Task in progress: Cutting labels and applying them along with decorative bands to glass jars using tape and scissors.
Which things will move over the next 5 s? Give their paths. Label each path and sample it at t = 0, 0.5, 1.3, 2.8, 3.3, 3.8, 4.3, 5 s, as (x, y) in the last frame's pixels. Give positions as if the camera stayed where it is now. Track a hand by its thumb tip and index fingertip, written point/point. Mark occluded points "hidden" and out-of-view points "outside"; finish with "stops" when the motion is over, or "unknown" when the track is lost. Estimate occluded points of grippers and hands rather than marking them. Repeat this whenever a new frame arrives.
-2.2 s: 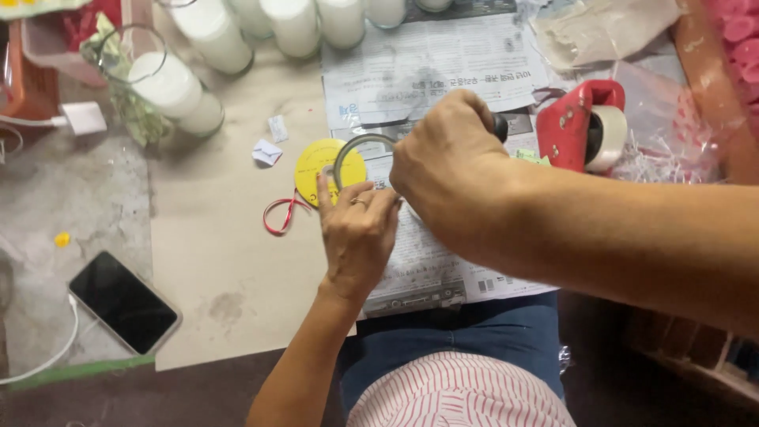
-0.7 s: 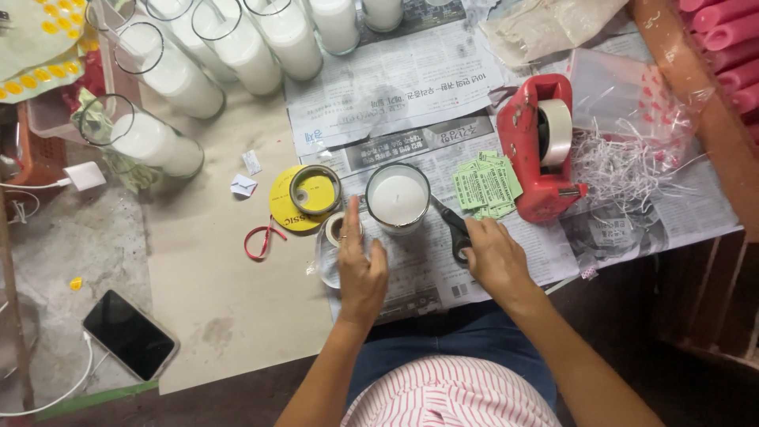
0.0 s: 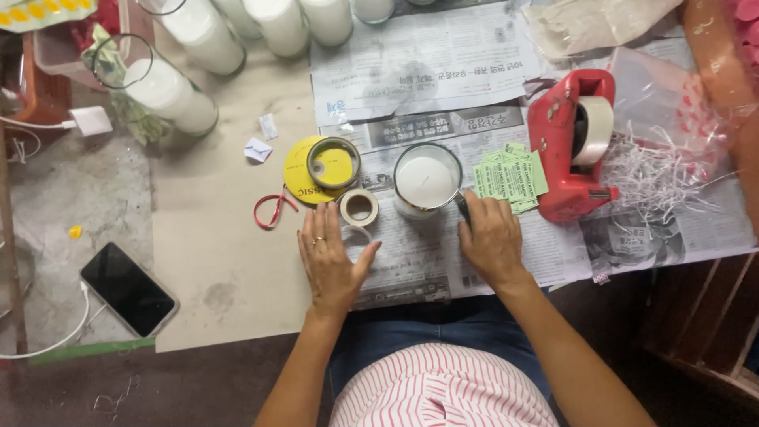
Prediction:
black-handled scissors: (464, 209) (486, 236) (523, 247) stops
strip of clear tape: hidden hidden hidden (592, 209) (558, 252) (539, 246) (477, 250) (423, 217)
left hand: (380, 244)/(332, 205) (362, 231)/(341, 205) (384, 227)/(344, 185) (371, 248)/(360, 224) (479, 270)/(478, 249) (521, 259)/(518, 259) (470, 256)/(466, 258) (401, 217)/(395, 215)
right hand: (462, 225)/(467, 194) (489, 251)/(493, 236) (619, 172)/(615, 169) (592, 225)/(595, 228) (567, 260)/(563, 260) (564, 238)/(553, 240) (504, 256)/(486, 243) (450, 217)/(453, 217)

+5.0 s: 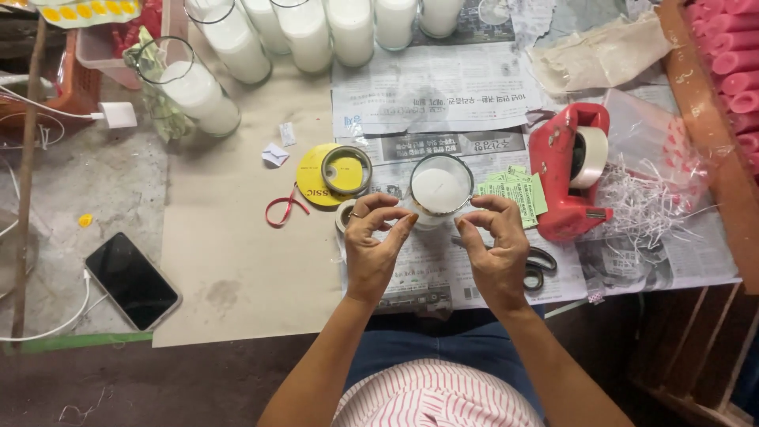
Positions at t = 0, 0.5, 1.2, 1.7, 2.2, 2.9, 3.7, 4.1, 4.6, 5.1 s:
glass candle jar with gold rim band: (440, 190) (440, 190) (441, 184) (439, 185) (441, 182) (443, 184) (453, 154) (467, 154) (467, 154) (457, 156)
strip of clear tape: hidden hidden hidden hidden hidden hidden hidden (582, 193) (591, 239) (557, 256)
left hand: (416, 217)/(411, 215) (415, 214)/(410, 212) (421, 205)/(413, 199) (411, 190)/(404, 189) (419, 215)/(424, 212) (425, 209)/(424, 212) (459, 184)/(456, 175) (478, 193)/(471, 160) (417, 215)/(407, 188) (453, 205)/(428, 126)
right hand: (461, 220)/(464, 220) (458, 221)/(461, 223) (455, 210)/(475, 200) (474, 198)/(479, 193) (459, 224)/(456, 222) (447, 213)/(455, 221) (624, 212)/(631, 198) (589, 195)/(584, 198) (593, 245)/(593, 246) (561, 262)/(563, 259)

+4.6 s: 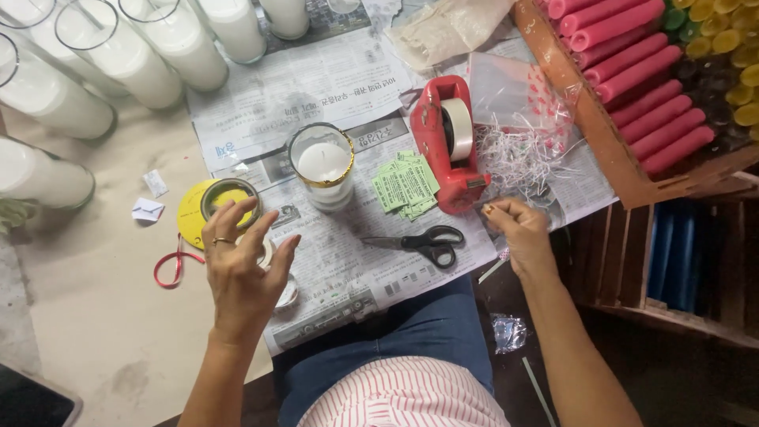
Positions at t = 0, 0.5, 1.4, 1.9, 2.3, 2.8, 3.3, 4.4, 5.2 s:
strip of clear tape: (482, 203) (455, 229) (342, 230) (360, 223) (340, 233) (333, 200) (335, 193) (330, 180) (330, 186)
left hand: (296, 238)/(275, 214) (336, 213)/(283, 141) (366, 263)/(330, 234) (334, 237)/(333, 242) (325, 236)/(325, 239) (308, 210)/(303, 211) (312, 201)/(306, 202) (306, 184)/(297, 184) (316, 198)/(315, 194)
right hand: (485, 208)/(485, 210) (460, 234)/(460, 231) (352, 226)/(364, 231) (388, 185)/(378, 195) (376, 226)/(358, 218) (358, 190)/(359, 188) (358, 178)/(359, 178) (353, 167)/(360, 152) (348, 184)/(343, 182)

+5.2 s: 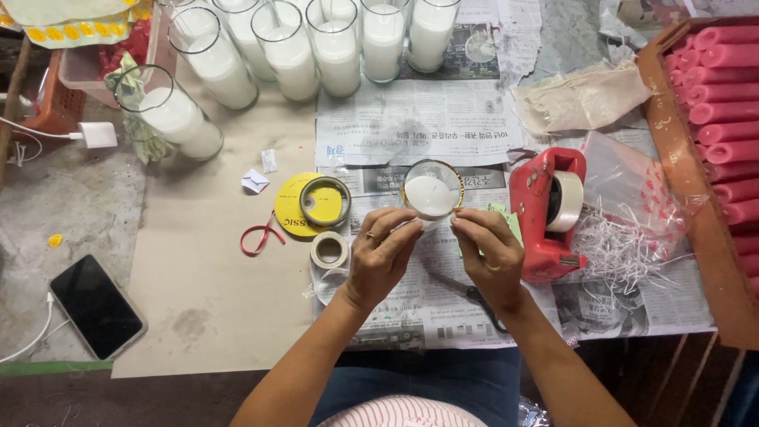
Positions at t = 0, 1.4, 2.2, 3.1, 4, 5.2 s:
strip of clear tape: hidden hidden (571, 281) (502, 289) (426, 265) (419, 221)
left hand: (421, 228)/(424, 225) (438, 211)/(431, 212) (380, 249)/(368, 228) (434, 234)/(397, 164) (412, 265)/(409, 267) (401, 218)/(394, 219)
right hand: (453, 225)/(450, 222) (605, 229)/(606, 222) (572, 288)/(572, 290) (510, 294)/(504, 291) (477, 287)/(445, 245) (438, 225)/(442, 224)

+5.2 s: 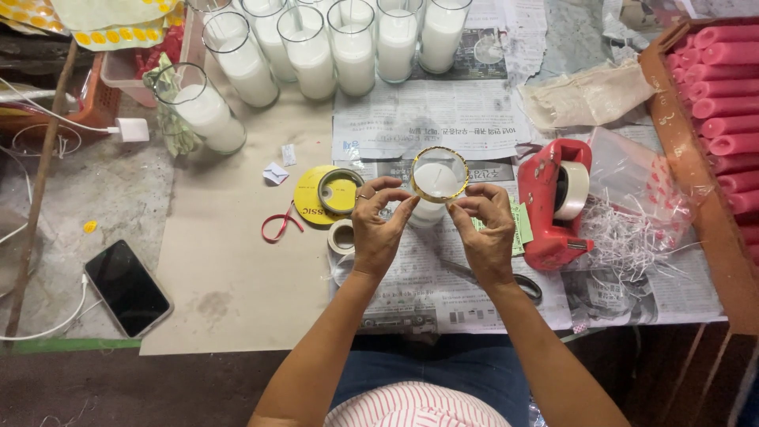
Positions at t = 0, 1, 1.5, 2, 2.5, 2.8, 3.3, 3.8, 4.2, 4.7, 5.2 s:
strip of clear tape: hidden hidden hidden hidden (567, 223) (584, 255) (545, 281) (475, 246) (453, 238) (437, 238) (439, 208)
left hand: (416, 198)/(409, 199) (423, 201)/(426, 200) (438, 195)/(429, 198) (448, 206)/(437, 203) (431, 227)/(417, 209) (393, 242)/(382, 225) (422, 233)/(399, 192) (425, 226)/(402, 170) (436, 242)/(433, 240) (425, 234)/(423, 234) (422, 205)/(417, 205)
right hand: (450, 207)/(454, 205) (459, 207)/(463, 204) (445, 198)/(450, 197) (577, 192)/(580, 179) (577, 229)/(575, 228) (587, 274)/(586, 276) (553, 283)/(551, 282) (484, 246)/(480, 254) (477, 230)/(471, 232) (447, 243)/(445, 234) (456, 211)/(459, 208)

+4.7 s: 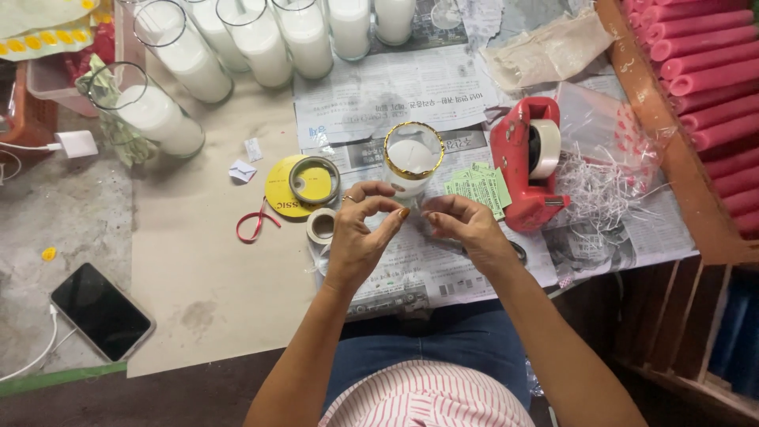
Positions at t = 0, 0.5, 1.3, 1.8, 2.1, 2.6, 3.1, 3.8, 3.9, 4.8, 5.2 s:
glass candle jar with gold rim band: (412, 159) (412, 159) (413, 152) (413, 143) (412, 144) (412, 147) (413, 149) (412, 150) (414, 149) (421, 146) (419, 143)
strip of clear tape: (417, 213) (415, 183) (416, 171) (420, 169) (417, 166) (414, 169) hidden hidden hidden hidden hidden
left hand: (405, 211)/(403, 211) (397, 182)/(392, 183) (403, 169)/(394, 168) (409, 182)/(417, 178) (408, 166)/(413, 164) (408, 169)/(404, 155) (408, 171)/(403, 161) (408, 170)/(408, 165) (409, 172)/(410, 161) (435, 164)/(423, 172) (444, 158)/(437, 166)
right hand: (428, 217)/(426, 209) (433, 183)/(436, 180) (432, 171)/(453, 156) (426, 177)/(424, 176) (474, 147)/(476, 139) (421, 172)/(429, 144) (432, 165)/(443, 169) (477, 157)/(473, 153) (473, 159)/(469, 151) (468, 163)/(470, 139) (439, 179)/(445, 147)

